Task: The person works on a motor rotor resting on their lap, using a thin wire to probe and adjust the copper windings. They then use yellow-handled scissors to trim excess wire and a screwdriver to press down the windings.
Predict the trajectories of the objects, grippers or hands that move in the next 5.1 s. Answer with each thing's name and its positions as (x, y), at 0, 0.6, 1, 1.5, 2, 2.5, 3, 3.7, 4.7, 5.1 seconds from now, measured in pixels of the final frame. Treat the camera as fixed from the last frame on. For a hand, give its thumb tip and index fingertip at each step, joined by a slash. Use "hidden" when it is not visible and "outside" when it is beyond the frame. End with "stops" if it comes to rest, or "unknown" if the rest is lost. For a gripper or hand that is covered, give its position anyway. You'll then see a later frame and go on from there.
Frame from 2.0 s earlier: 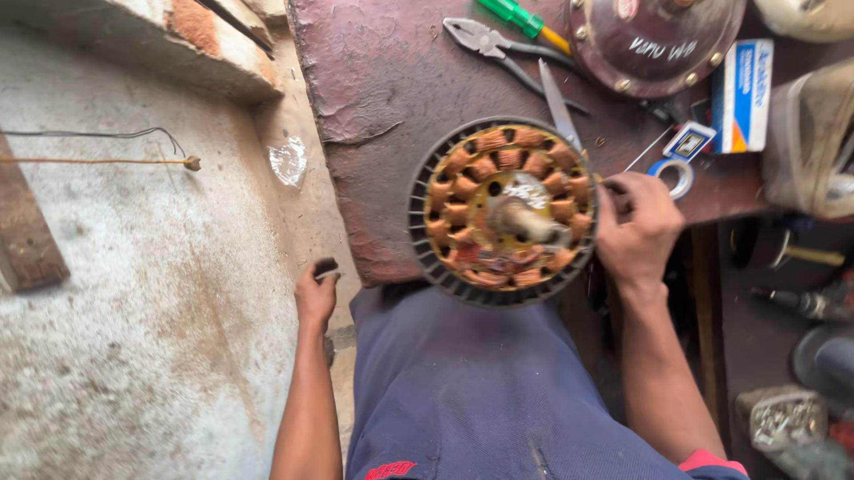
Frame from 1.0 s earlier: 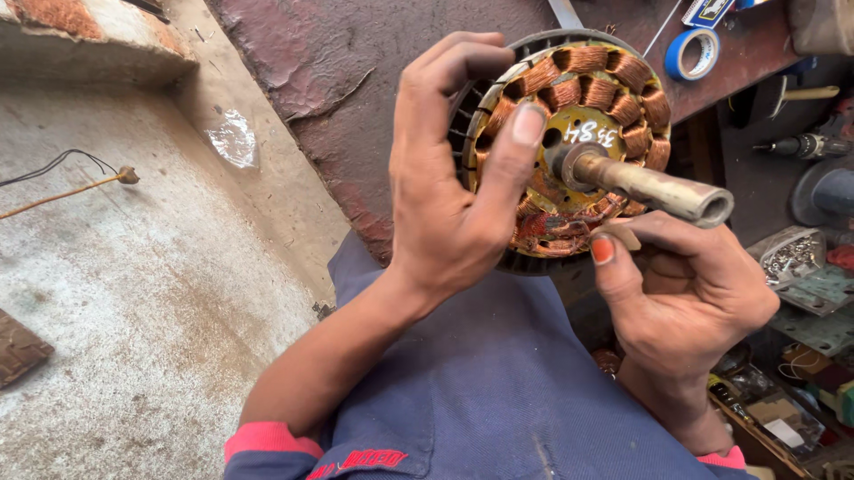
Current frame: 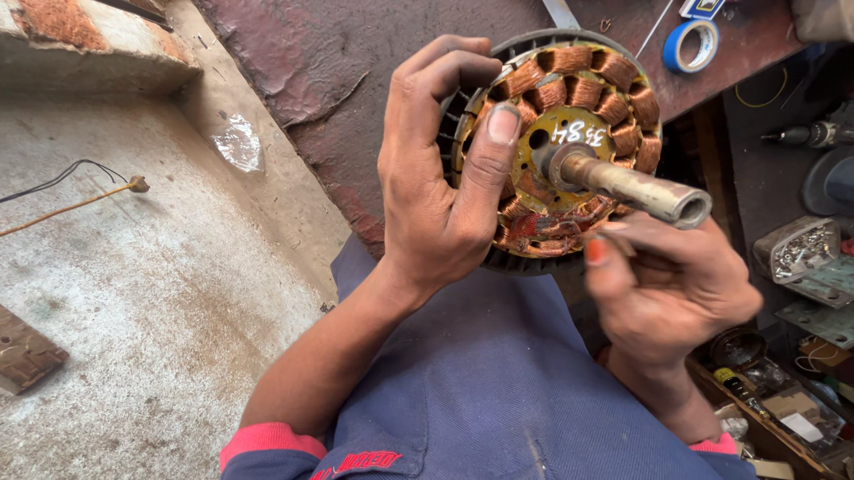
small tan sandpaper piece: (618, 244) (603, 240) (525, 224) (458, 210) (410, 200) stops
thin black two-lead test wire: (56, 177) (56, 177) (56, 177) (56, 177) (56, 177) (85, 376) (168, 427) (348, 374) (491, 374) (494, 370)
left hand: (503, 115)/(481, 83) (495, 122)/(473, 86) (483, 126)/(460, 89) (461, 150)/(442, 101) outside (25, 368)/(45, 345) (130, 394)/(64, 395) (476, 377)/(487, 354) (461, 319)/(448, 322) (466, 310)/(452, 312)
right hand: (602, 232)/(621, 220) (583, 229)/(611, 217) (572, 291)/(590, 269) (408, 218)/(410, 201) (378, 267)/(377, 246) (212, 273)/(220, 247) (245, 219)/(240, 240) (503, 355)/(530, 320) (613, 288)/(621, 281) (626, 295)/(631, 281)

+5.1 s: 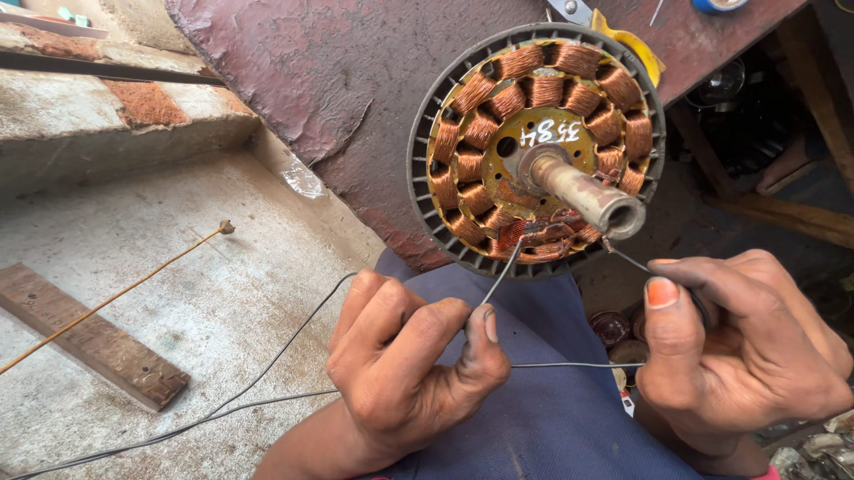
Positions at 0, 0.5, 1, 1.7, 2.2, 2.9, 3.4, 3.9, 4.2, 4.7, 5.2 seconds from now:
small tan sandpaper piece: (439, 199) (439, 199) (439, 199) (439, 199) (469, 163) (560, 56) (580, 64) (583, 60) (609, 58) (613, 74) (570, 51)
thin black two-lead test wire: (520, 365) (519, 349) (514, 367) (210, 424) (270, 372) (231, 313) (232, 301) (239, 307) (232, 308) (238, 298) (242, 298)
left hand: (479, 306)/(460, 309) (478, 304)/(460, 310) (460, 302)/(444, 306) (273, 319)/(289, 322) (286, 295)/(299, 299) (255, 265)/(270, 271) (262, 267)/(278, 271) (264, 270)/(280, 274) (261, 271)/(275, 274) (267, 265)/(280, 269) (265, 261)/(281, 264)
right hand: (668, 271)/(675, 254) (651, 268)/(666, 251) (650, 286)/(664, 265) (444, 244)/(427, 213) (466, 254)/(460, 242) (575, 45)/outside (589, 52)/(585, 9) (576, 59)/(586, 23) (598, 59)/(614, 29) (610, 61)/(632, 34) (599, 28)/outside

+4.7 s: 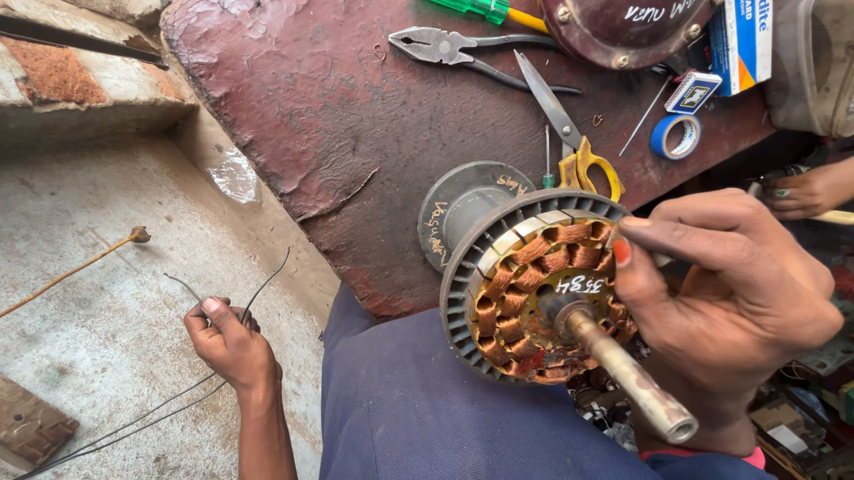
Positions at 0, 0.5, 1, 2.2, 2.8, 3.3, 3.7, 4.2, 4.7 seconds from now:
small tan sandpaper piece: (614, 235) (571, 189) (541, 156) stops
thin black two-lead test wire: (216, 377) (215, 372) (202, 384) (437, 470) (436, 476) (439, 461) (432, 451) (435, 453) (448, 457)
left hand: (209, 301)/(223, 305) (209, 296)/(225, 300) (203, 294)/(224, 293) (531, 266)/(499, 254) (533, 261)/(501, 251) (531, 253)/(492, 243) (535, 253)/(499, 244) (535, 255)/(496, 250) (538, 260)/(509, 248)
right hand: (620, 235)/(643, 225) (618, 211)/(641, 199) (766, 267)/(803, 242) (599, 434)/(611, 413) (612, 407)/(622, 387) (595, 402)/(608, 393) (582, 389)/(591, 374) (580, 383)/(592, 374) (618, 405)/(624, 391)

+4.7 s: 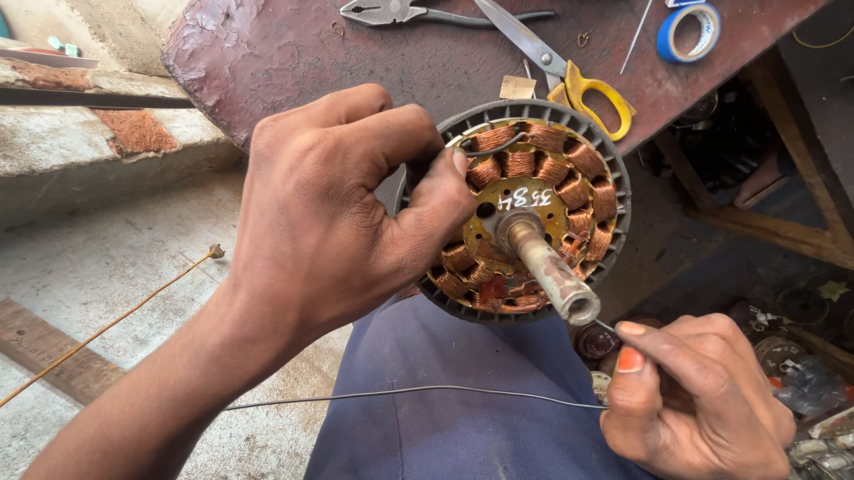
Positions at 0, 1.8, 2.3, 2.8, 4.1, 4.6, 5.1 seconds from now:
thin black two-lead test wire: (414, 389) hidden (426, 351) (436, 349) (148, 321) (141, 347) (302, 399)

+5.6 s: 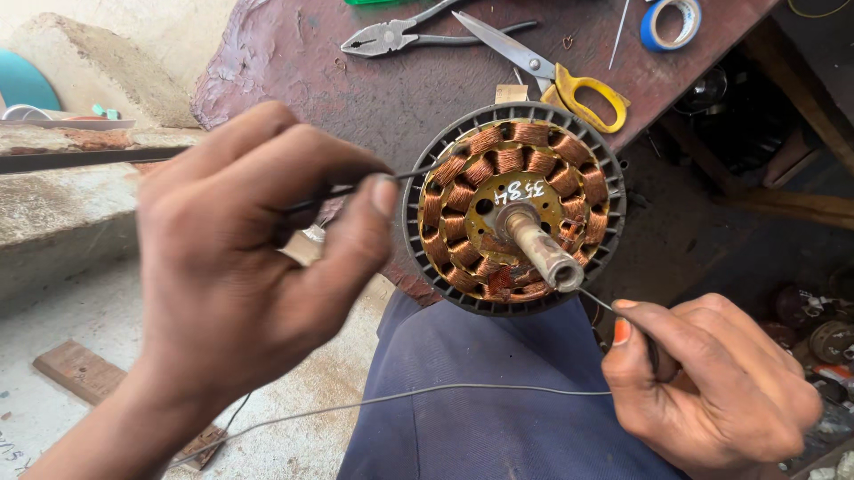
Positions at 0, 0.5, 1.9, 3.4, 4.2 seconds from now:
thin black two-lead test wire: (400, 395) (413, 382) (413, 379) (386, 410) (296, 387)
left hand: (385, 184)/(373, 179) (442, 173)/(431, 157) (463, 172)/(452, 149) (382, 249)/(372, 234) (357, 361)/(337, 335)
right hand: (625, 309)/(637, 292) (622, 301)/(634, 284) (618, 300)/(628, 284) (636, 294)/(644, 278) (410, 392)/(389, 367)

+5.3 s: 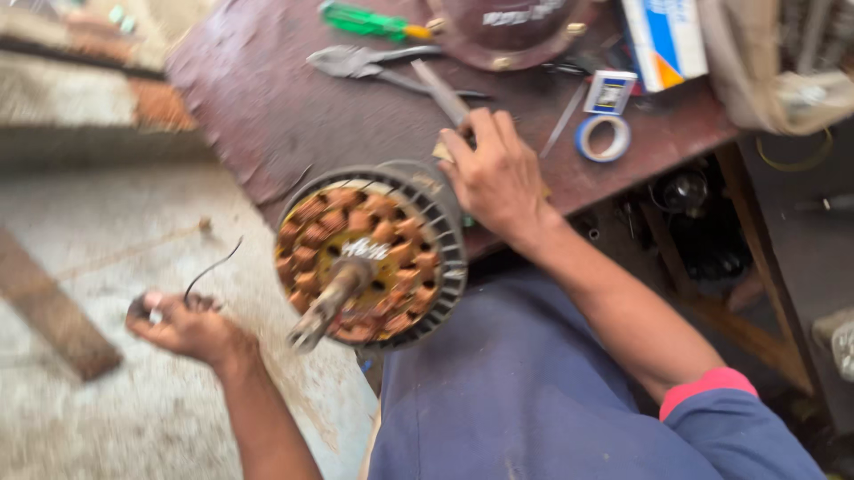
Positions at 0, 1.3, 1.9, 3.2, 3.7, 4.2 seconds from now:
small tan sandpaper piece: (442, 151) hidden (265, 330) hidden (344, 301) (286, 300)
thin black two-lead test wire: (190, 289) (176, 272) (180, 273) (178, 276) (175, 298) (141, 312)
left hand: (148, 297)/(147, 296) (186, 190)/(190, 190) (193, 194)/(195, 193) (187, 195)/(193, 193) (197, 224)/(202, 225) (203, 312)/(202, 297)
right hand: (445, 170)/(447, 139) (316, 338)/(294, 314) (334, 323)/(313, 315) (355, 344)/(320, 327) (362, 306)/(349, 303) (225, 380)/(248, 345)

